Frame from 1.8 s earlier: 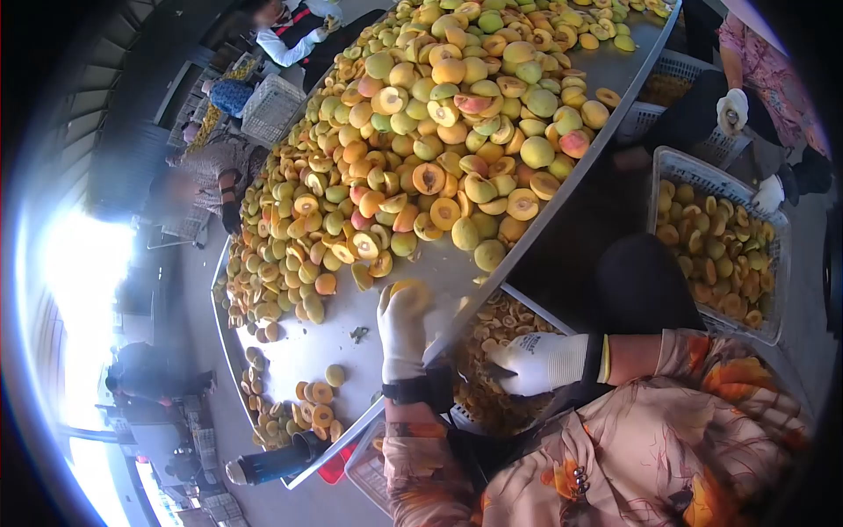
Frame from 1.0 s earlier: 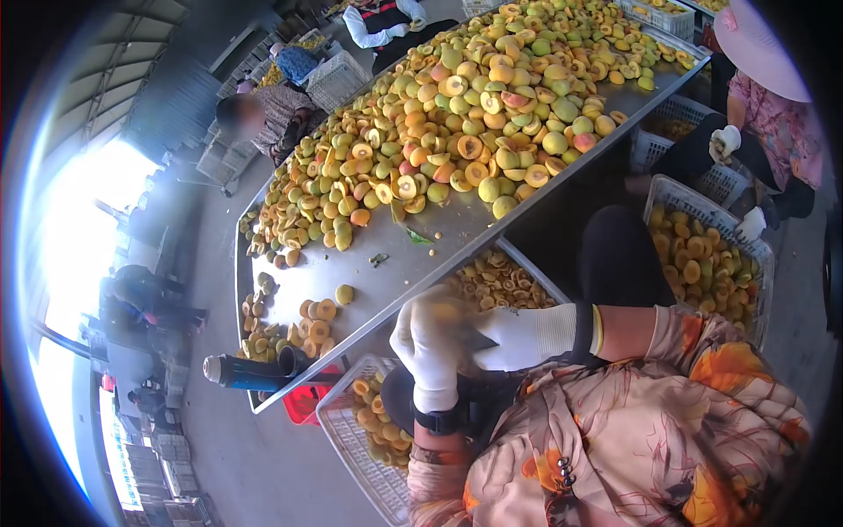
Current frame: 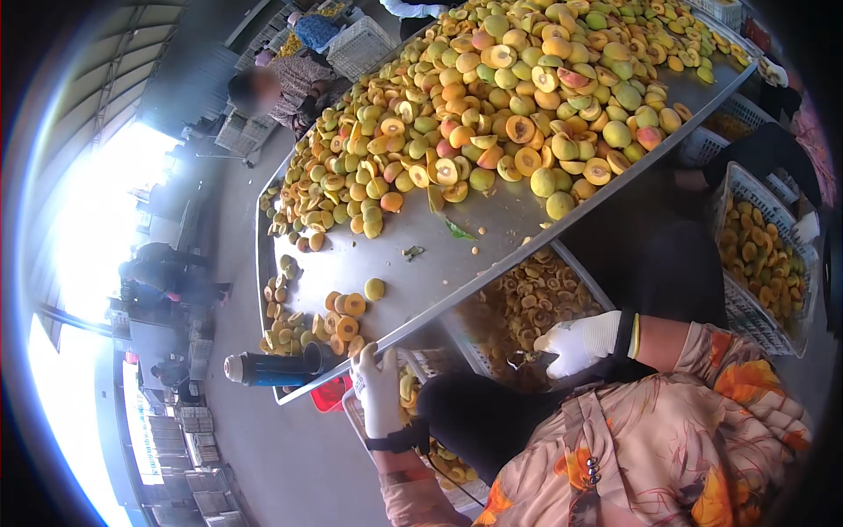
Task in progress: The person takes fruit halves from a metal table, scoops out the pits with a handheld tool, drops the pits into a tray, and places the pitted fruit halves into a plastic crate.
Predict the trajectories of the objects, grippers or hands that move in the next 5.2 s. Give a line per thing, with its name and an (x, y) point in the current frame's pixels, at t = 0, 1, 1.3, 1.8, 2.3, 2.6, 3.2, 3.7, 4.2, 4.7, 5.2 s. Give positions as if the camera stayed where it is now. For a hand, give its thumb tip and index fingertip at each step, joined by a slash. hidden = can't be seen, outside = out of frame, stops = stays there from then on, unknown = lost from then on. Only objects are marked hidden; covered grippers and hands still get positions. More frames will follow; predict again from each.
metal pitting tool: (529, 357) (511, 354) (510, 365) (506, 385) (520, 370) (513, 370) (510, 373) (492, 356) (474, 341) (507, 381) (522, 384)
yellow-green peach half: (375, 289) (482, 337) (483, 363) (488, 373) (503, 355) (505, 349) (410, 389) hidden hidden hidden hidden
orange peach half: (354, 306) (354, 306) (354, 306) (354, 306) (354, 306) (354, 306) (354, 306) (350, 298) (393, 326) (476, 361) (489, 361)
left hand: (388, 351)/(376, 347) (458, 346)/(466, 312) (452, 371)/(464, 340) (452, 379)/(465, 351) (478, 342)/(494, 328) (473, 334)/(502, 325) (391, 374)/(408, 366) (357, 302)/(335, 295) (394, 323)/(391, 306) (445, 369)/(463, 337) (467, 367)/(478, 334)
right hand: (555, 371)/(551, 358) (510, 362)/(504, 341) (514, 390)/(508, 369) (502, 403)/(491, 388) (528, 403)/(510, 385) (523, 404)/(512, 391) (530, 405)/(532, 394) (575, 339)/(576, 333) (477, 362)/(472, 340) (497, 394)/(489, 377) (530, 425)/(536, 417)

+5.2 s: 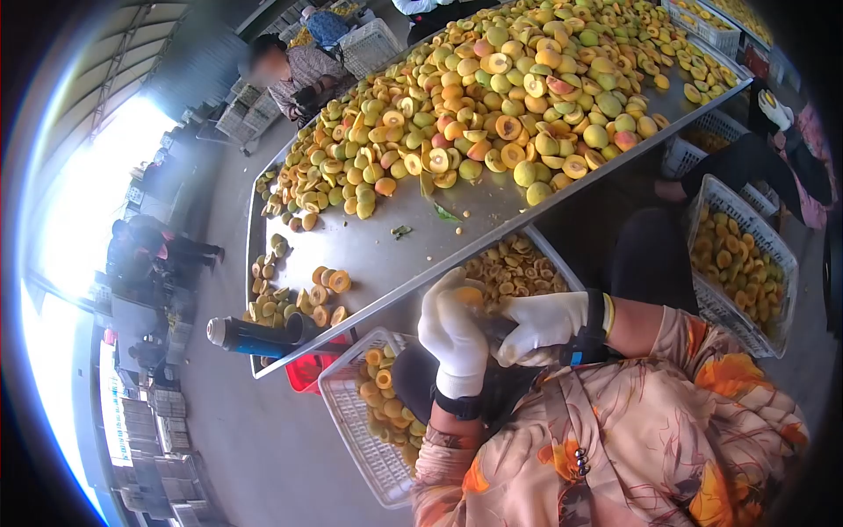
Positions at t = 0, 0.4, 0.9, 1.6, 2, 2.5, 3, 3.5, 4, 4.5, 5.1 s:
metal pitting tool: (497, 324) (484, 320) (486, 317) (487, 319) (487, 317) (486, 318) (517, 314) (487, 303) (448, 289) (462, 306) (483, 332)
orange peach half: (340, 281) (340, 281) (340, 281) (340, 281) (340, 281) (340, 281) (340, 281) (342, 269) (403, 269) (463, 294) (464, 300)
left hand: (446, 292)/(458, 274) (428, 293)/(447, 276) (427, 293)/(447, 275) (429, 286)/(460, 276) (427, 286)/(456, 272) (440, 279)/(471, 272) (365, 341)/(368, 341) (347, 270)/(333, 268) (390, 264)/(396, 253) (433, 298)/(436, 280) (427, 285)/(452, 274)
right hand: (504, 365)/(510, 359) (487, 348)/(482, 345) (500, 352)/(485, 349) (507, 349)/(492, 347) (495, 345)/(501, 344) (504, 344)/(501, 341) (537, 323)/(532, 315) (524, 310)/(530, 302) (456, 312)/(453, 292) (478, 332)/(478, 317) (485, 362)/(473, 357)

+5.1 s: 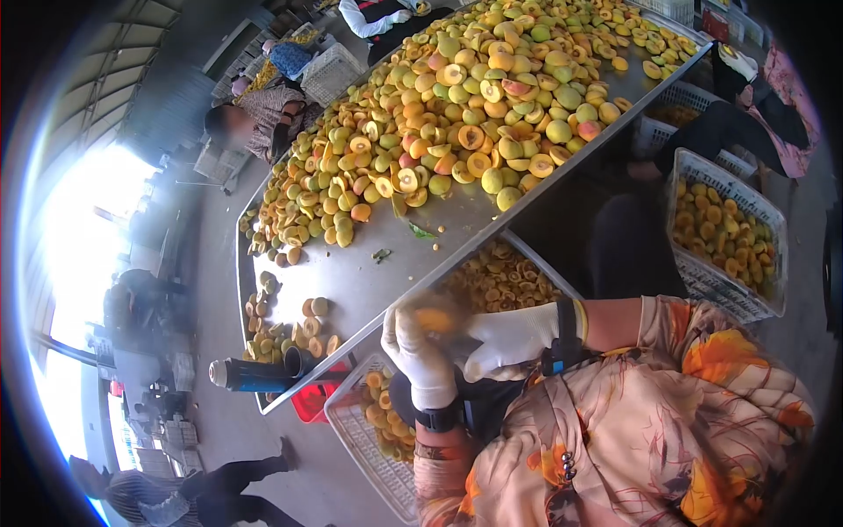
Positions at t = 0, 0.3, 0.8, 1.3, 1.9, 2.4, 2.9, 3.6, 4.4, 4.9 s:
metal pitting tool: (462, 345) (471, 331) (467, 347) (491, 312) (436, 317) (464, 343) (476, 341) (499, 305) (438, 334) (479, 352)
orange peach half: (433, 319) (449, 308) (409, 325) hidden hidden hidden hidden hidden hidden hidden
orange peach half: (333, 344) (333, 344) (333, 344) (333, 344) (353, 318) (428, 324) (437, 316) hidden hidden hidden
orange peach half: (316, 347) (316, 347) (316, 347) (316, 347) (316, 347) (316, 347) (316, 347) (318, 344) (405, 324) (453, 329)
left hand: (399, 309)/(424, 295) (431, 294)/(444, 283) (375, 310)/(409, 301) (324, 349)/(317, 351) (355, 312)/(356, 304) (397, 326)/(412, 302) (410, 307)/(439, 293) (318, 341)/(310, 343) (389, 312)/(403, 299) (424, 321)/(443, 308)
right hand: (468, 374)/(456, 371) (487, 364)/(487, 360) (505, 377)/(506, 372) (493, 319)/(498, 306) (445, 334)/(445, 321) (457, 362)/(447, 344) (507, 368)/(513, 366) (500, 313)/(503, 303) (437, 347)/(428, 326) (486, 379)/(482, 373)

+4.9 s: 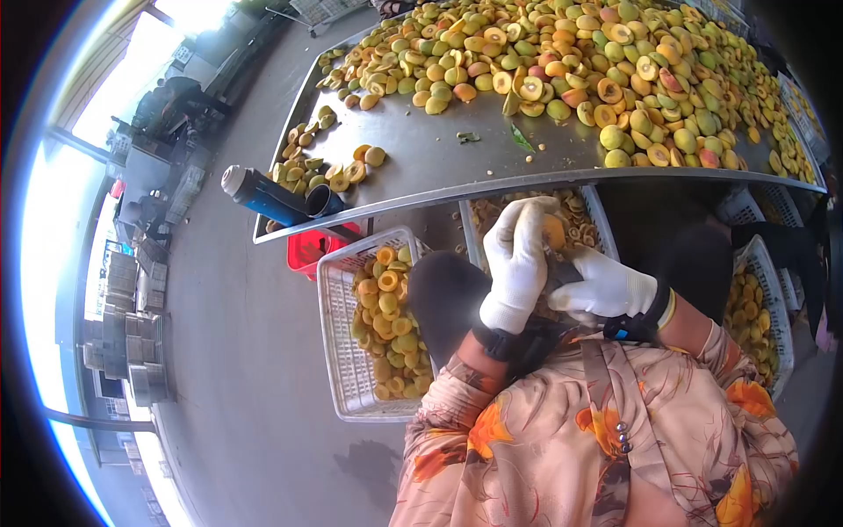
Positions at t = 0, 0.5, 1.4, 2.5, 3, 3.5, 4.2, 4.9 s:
metal pitting tool: (561, 270) (562, 262) (526, 220) (552, 261) (550, 260) (561, 256) (576, 219) (587, 187)
yellow peach half: (356, 171) (356, 171) (422, 155) (553, 208) (559, 210) (445, 228) hidden hidden
left hand: (531, 206)/(550, 206) (396, 261)/(389, 262) (417, 148)/(421, 142) (534, 202)/(525, 179) (531, 177)/(553, 188) (434, 202)/(441, 206) (519, 114)/(510, 100) (539, 122)/(539, 113)
right hand: (556, 301)/(550, 293) (573, 276)/(576, 266) (533, 237)/(537, 225) (543, 277)/(526, 251) (542, 271)/(525, 244) (578, 284)/(572, 284) (591, 263)/(588, 260) (586, 204)/(592, 196)

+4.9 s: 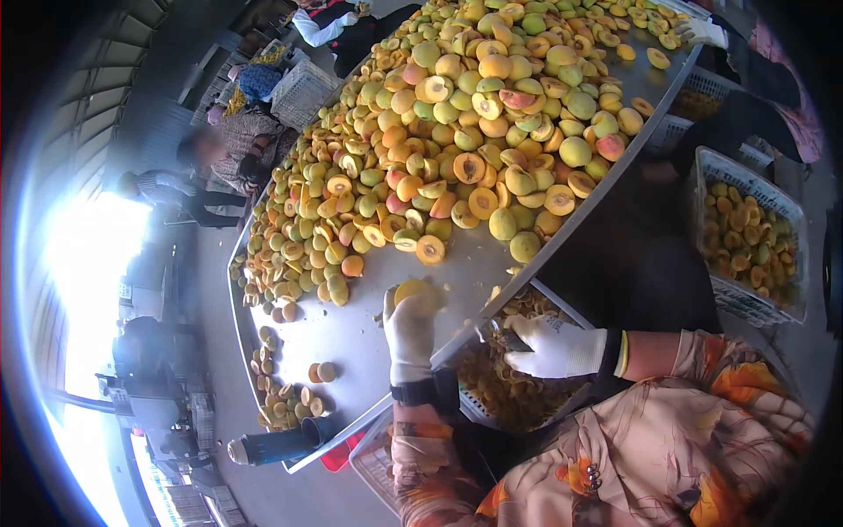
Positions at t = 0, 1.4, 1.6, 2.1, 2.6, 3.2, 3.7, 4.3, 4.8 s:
metal pitting tool: (503, 336) (513, 473) (540, 399) (534, 375) (506, 347) (519, 441) (521, 459) (516, 428) (508, 451)
yellow-green peach half: (414, 294) (443, 465) hidden hidden hidden hidden hidden hidden hidden
yellow peach half: (431, 249) (431, 249) (431, 249) (429, 248) (458, 313) (490, 440) (489, 449) (485, 428) (418, 459)
left hand: (420, 298)/(415, 280) (389, 447)/(430, 415) (383, 456)/(381, 454) (441, 254)/(413, 247) (455, 316)/(457, 300) (455, 441)/(469, 414) (460, 438)/(470, 417) (456, 422)/(472, 401) (384, 447)/(409, 432)
right hand: (511, 357)/(514, 337) (552, 497)/(558, 486) (554, 408)/(555, 394) (545, 383)/(536, 370) (509, 373)/(502, 344) (514, 454)/(511, 436) (530, 482)/(529, 473) (525, 454)/(527, 447) (544, 471)/(546, 465)

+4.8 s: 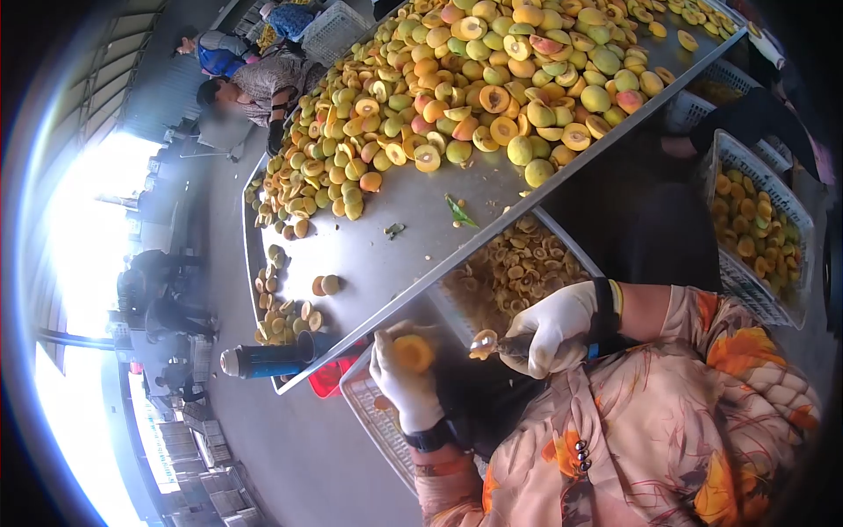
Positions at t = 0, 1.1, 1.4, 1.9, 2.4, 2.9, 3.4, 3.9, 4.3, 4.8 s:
metal pitting tool: (504, 347) (524, 258) (504, 299) (502, 313) (499, 328) (497, 341) (502, 343) (489, 354) (486, 346) (530, 293)
yellow-green peach half: (427, 158) (436, 191) (449, 281) (469, 348) (472, 338) (472, 323) (472, 323) (463, 337) (401, 377) hidden
left hand: (378, 336)/(406, 327) (437, 186)/(438, 180) (443, 276)/(450, 256) (429, 347)/(448, 320) (439, 326)/(457, 312) (445, 313)/(457, 299) (450, 316)/(456, 302) (426, 323)/(461, 299) (379, 361)/(399, 351) (325, 319)/(320, 319)
right hand: (539, 375)/(542, 370) (529, 275)/(526, 253) (496, 316)/(500, 292) (495, 371)/(490, 348) (506, 383)/(494, 376) (503, 354)/(499, 355) (505, 365)/(498, 357) (502, 391)/(513, 383) (515, 384)/(517, 376) (543, 308)/(544, 295)

